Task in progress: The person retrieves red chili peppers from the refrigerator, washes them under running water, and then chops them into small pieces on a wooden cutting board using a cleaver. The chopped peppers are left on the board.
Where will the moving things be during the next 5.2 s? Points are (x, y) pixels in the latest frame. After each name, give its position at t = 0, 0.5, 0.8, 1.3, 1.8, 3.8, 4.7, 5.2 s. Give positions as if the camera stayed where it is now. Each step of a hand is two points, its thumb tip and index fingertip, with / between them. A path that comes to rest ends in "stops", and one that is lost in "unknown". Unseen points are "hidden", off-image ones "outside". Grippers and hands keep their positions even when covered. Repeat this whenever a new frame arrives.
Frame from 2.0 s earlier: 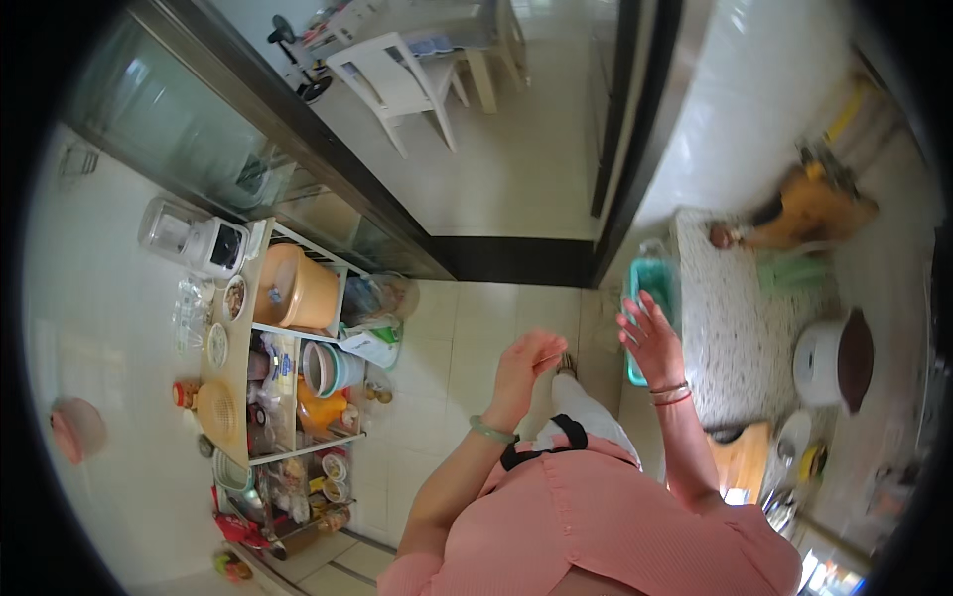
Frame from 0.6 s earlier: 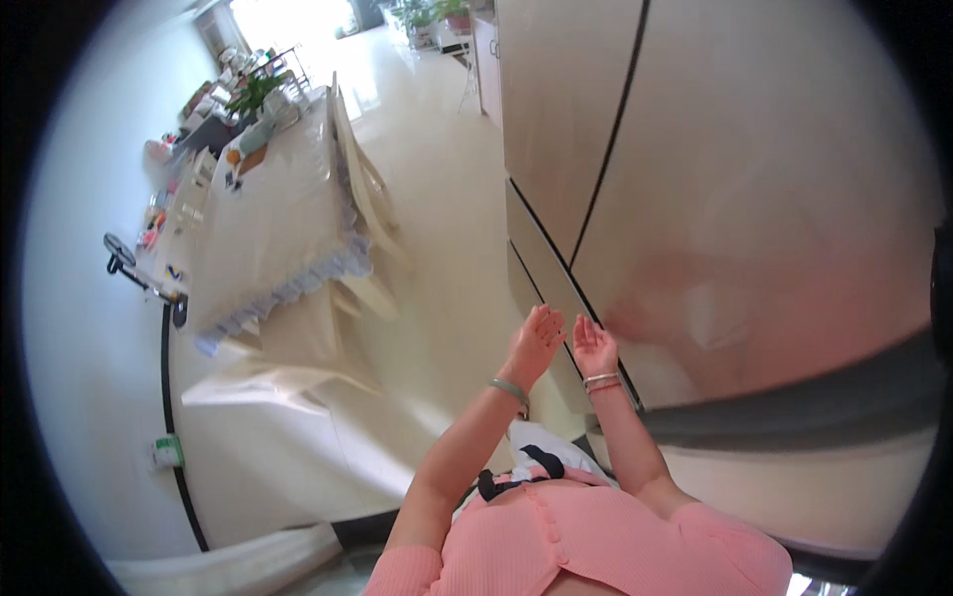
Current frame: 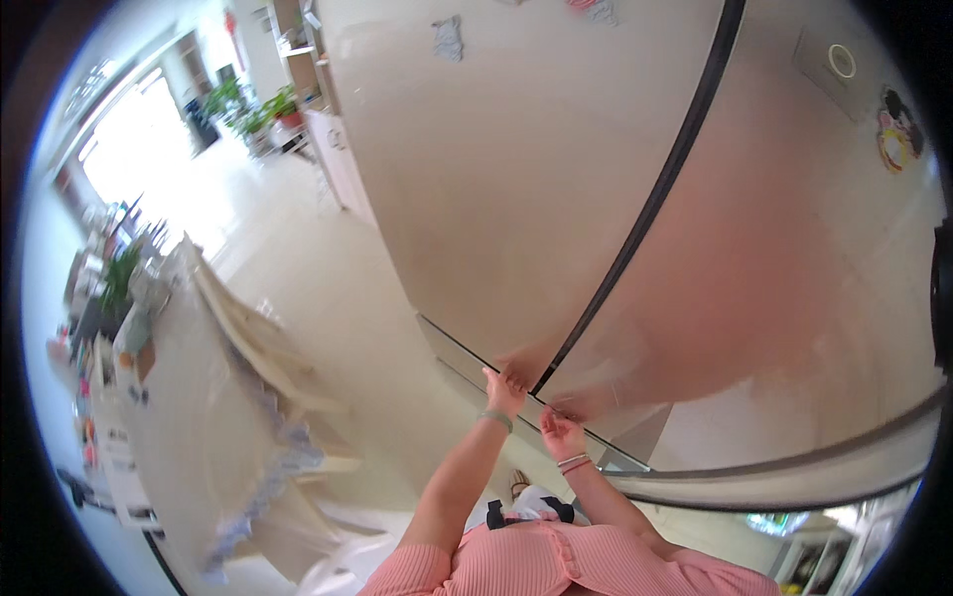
left-hinged refrigerator door: (514, 171) (550, 143) (551, 145) (382, 124) (307, 143) (296, 158) stops
right-hinged refrigerator door: (782, 246) (822, 286) (822, 317) (813, 464) (787, 496) (788, 511) stops
clear plastic bag of red chilies: hidden hidden hidden hidden (536, 154) (548, 379) (540, 405) (536, 426)
left hand: (483, 366)/(515, 363) (491, 363)/(527, 364) (470, 376)/(506, 383) (379, 405)/(395, 413) (340, 392)/(344, 399) (497, 382)/(522, 393) (513, 409)/(518, 404) (498, 418)/(505, 417)
right hand: (557, 420)/(555, 407) (572, 422)/(580, 413) (567, 463)/(570, 453) (589, 540)/(593, 523) (622, 574)/(620, 564) (596, 382)/(589, 379) (544, 414)/(547, 402) (560, 427)/(570, 418)

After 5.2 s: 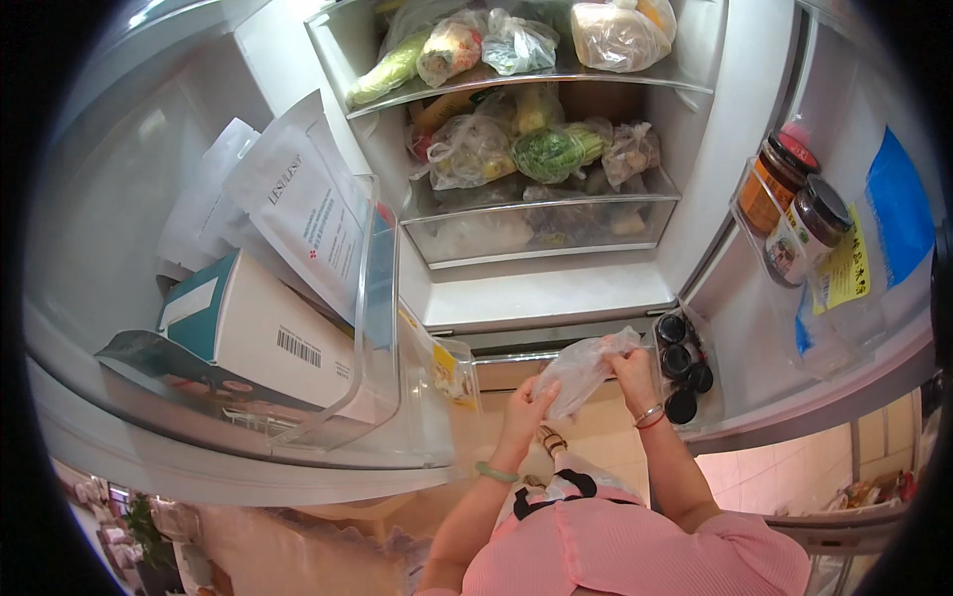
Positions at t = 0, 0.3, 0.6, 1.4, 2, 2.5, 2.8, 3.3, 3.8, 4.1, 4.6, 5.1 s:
clear plastic bag of red chilies: (578, 372) (573, 369) (570, 373) (613, 374) (612, 379) (613, 378) (617, 378) (618, 378) (614, 377) (605, 377) (610, 373) (608, 386)
left hand: (551, 382)/(554, 380) (542, 368)/(554, 371) (538, 364)/(545, 358) (531, 373)/(556, 368) (547, 390)/(552, 373) (549, 382)/(557, 370) (564, 389)/(567, 375) (572, 397)/(566, 375) (566, 392)/(561, 373) (553, 385)/(555, 372) (547, 385)/(553, 368) (563, 383)/(557, 362)
right hand: (599, 353)/(600, 342) (590, 387)/(589, 369) (563, 398)/(563, 391) (615, 386)/(593, 341) (629, 369)/(607, 353) (599, 390)/(592, 361) (602, 392)/(584, 376) (582, 396)/(573, 385) (572, 385)/(566, 378) (598, 386)/(586, 369) (602, 375)/(591, 355) (578, 370)/(571, 370)

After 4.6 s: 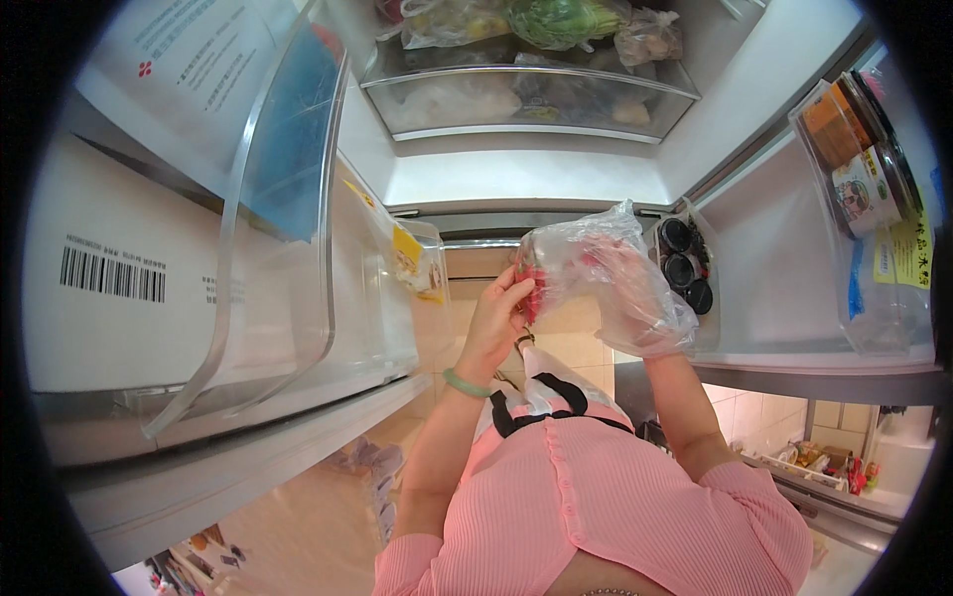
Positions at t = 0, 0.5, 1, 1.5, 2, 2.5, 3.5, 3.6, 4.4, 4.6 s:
clear plastic bag of red chilies: (599, 273) (596, 287) (595, 282) (589, 300) (598, 299) (587, 317) (568, 311) (569, 311) (567, 297) (557, 285)
small bunch of red chili peppers: hidden hidden (601, 265) (649, 309) (663, 356) hidden hidden hidden hidden hidden
left hand: (529, 281)/(535, 261) (548, 280)/(541, 254) (519, 275)/(514, 252) (495, 276)/(499, 266) (515, 276)/(509, 256) (530, 275)/(527, 252) (532, 271)/(536, 244) (531, 270)/(531, 245) (501, 258)/(512, 246) (481, 261)/(492, 254)
right hand: (595, 275)/(585, 250) (570, 267)/(560, 266) (599, 256)/(589, 247) (638, 298)/(626, 285) (656, 340)/(642, 344) (667, 269)/(660, 260) (572, 297)/(569, 293) (570, 295)/(567, 289) (622, 277)/(618, 273) (629, 339)/(622, 337)

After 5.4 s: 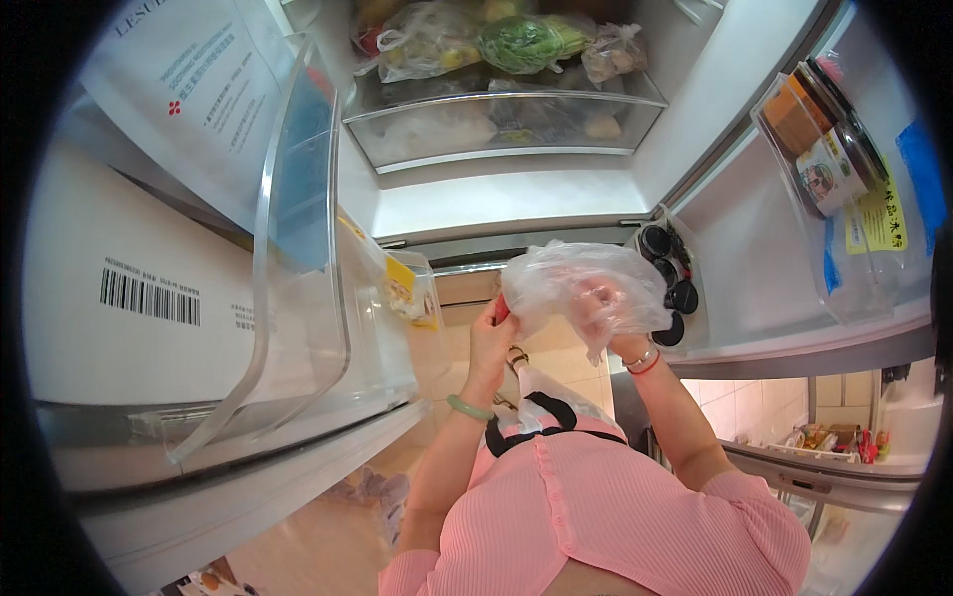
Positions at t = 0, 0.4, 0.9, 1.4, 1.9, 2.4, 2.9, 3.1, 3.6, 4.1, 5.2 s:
clear plastic bag of red chilies: (578, 291) (588, 305) (591, 307) (599, 318) (595, 320) (602, 325) (565, 323) (569, 325) (598, 382) (558, 387) (540, 322)
left hand: (516, 308)/(516, 294) (517, 308)/(518, 287) (521, 300)/(513, 273) (521, 298)/(526, 283) (521, 300)/(515, 284) (526, 308)/(528, 296) (496, 306)/(493, 299) (496, 311)/(495, 306) (558, 333)/(559, 312) (545, 309)/(557, 275) (530, 303)/(527, 277)
right hand: (574, 302)/(565, 286) (564, 299)/(557, 276) (564, 292)/(564, 275) (554, 288)/(549, 281) (594, 289)/(577, 267) (572, 286)/(560, 266) (603, 355)/(597, 348) (648, 409)/(648, 413) (574, 347)/(556, 304) (544, 374)/(540, 372) (540, 357)/(537, 368)

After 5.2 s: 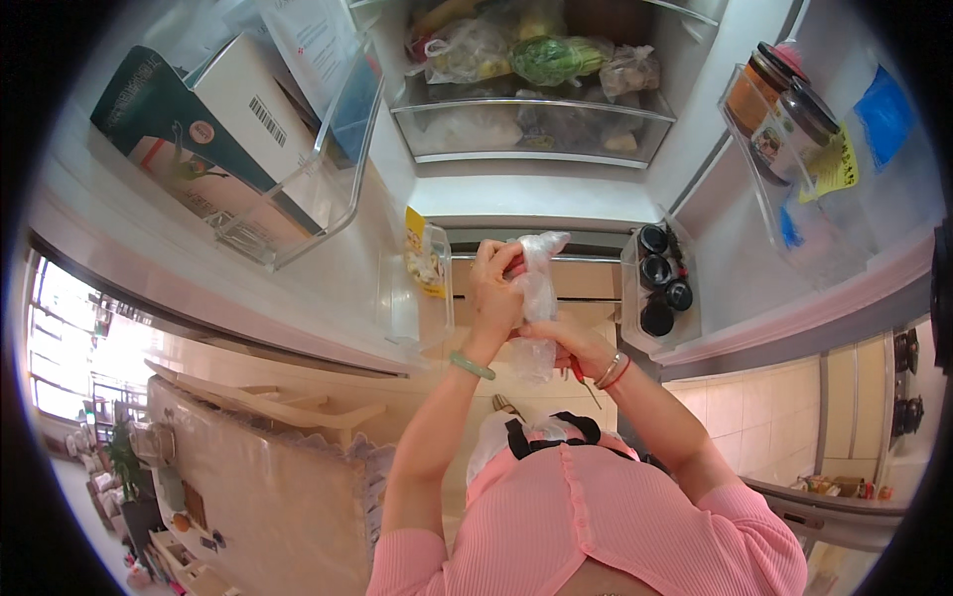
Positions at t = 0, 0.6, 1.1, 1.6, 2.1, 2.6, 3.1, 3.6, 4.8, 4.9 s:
left-hinged refrigerator door: (246, 164) (246, 164) (246, 164) (246, 164) (246, 164) (246, 164) (246, 164) (246, 174) (340, 71) (354, 63)
right-hinged refrigerator door: (797, 186) (797, 186) (797, 186) (797, 186) (797, 186) (797, 186) (797, 186) (799, 234) (777, 147) (763, 139)
clear plastic bag of red chilies: (535, 295) (532, 270) (520, 226) (504, 188) (426, 87) (410, 87) (416, 79) (416, 79) hidden hidden
small bunch of red chili peppers: (576, 370) (557, 310) (540, 263) (538, 191) (531, 216) (525, 239) (519, 262) (670, 407) (613, 373) (609, 369)
left hand: (526, 275)/(525, 250) (538, 287)/(540, 277) (523, 241)/(517, 234) (509, 212)/(503, 197) (473, 172)/(458, 159) (466, 264)/(463, 254) (450, 300)/(449, 288) (396, 398)/(377, 389) (460, 346)/(480, 353) (466, 342)/(486, 349)
right hand: (528, 321)/(525, 334) (555, 278)/(557, 266) (526, 262)/(533, 249) (514, 199)/(527, 174) (437, 81)/(447, 76) (418, 71)/(420, 63) (507, 254)/(499, 253) (669, 382)/(668, 391) (609, 343)/(610, 351) (604, 339)/(604, 347)

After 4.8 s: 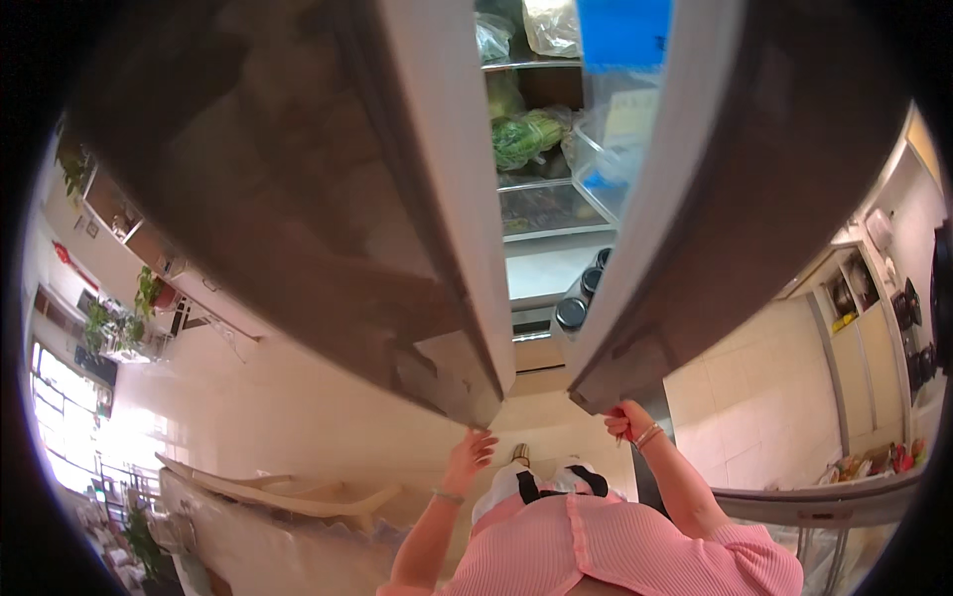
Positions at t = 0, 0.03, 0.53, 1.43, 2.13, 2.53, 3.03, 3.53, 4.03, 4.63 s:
left-hinged refrigerator door: (320, 194) (332, 185) (380, 150) (377, 226) hidden hidden hidden hidden hidden hidden
right-hinged refrigerator door: (737, 186) (722, 183) (645, 170) (649, 179) (649, 179) hidden hidden hidden hidden hidden
small bunch of red chili peppers: (618, 426) (614, 424) (558, 382) (645, 350) (786, 318) (793, 288) (781, 256) (783, 260) (775, 260) (771, 266)
left hand: (469, 427)/(489, 430) (474, 422)/(494, 426) (513, 339)/(522, 345) (647, 352)/(651, 360) (782, 310)/(782, 319) (793, 285)/(788, 286) (782, 256)/(780, 258) (780, 252)/(782, 261) (771, 253)/(775, 261) (765, 257)/(769, 262)
right hand: (610, 399)/(612, 407) (605, 397)/(606, 404) (554, 354)/(559, 359) (653, 324)/(640, 330) (799, 301)/(793, 295) (800, 277)/(793, 272) (788, 256)/(783, 265) (791, 266)/(789, 269) (783, 266)/(781, 267) (771, 270)/(765, 269)

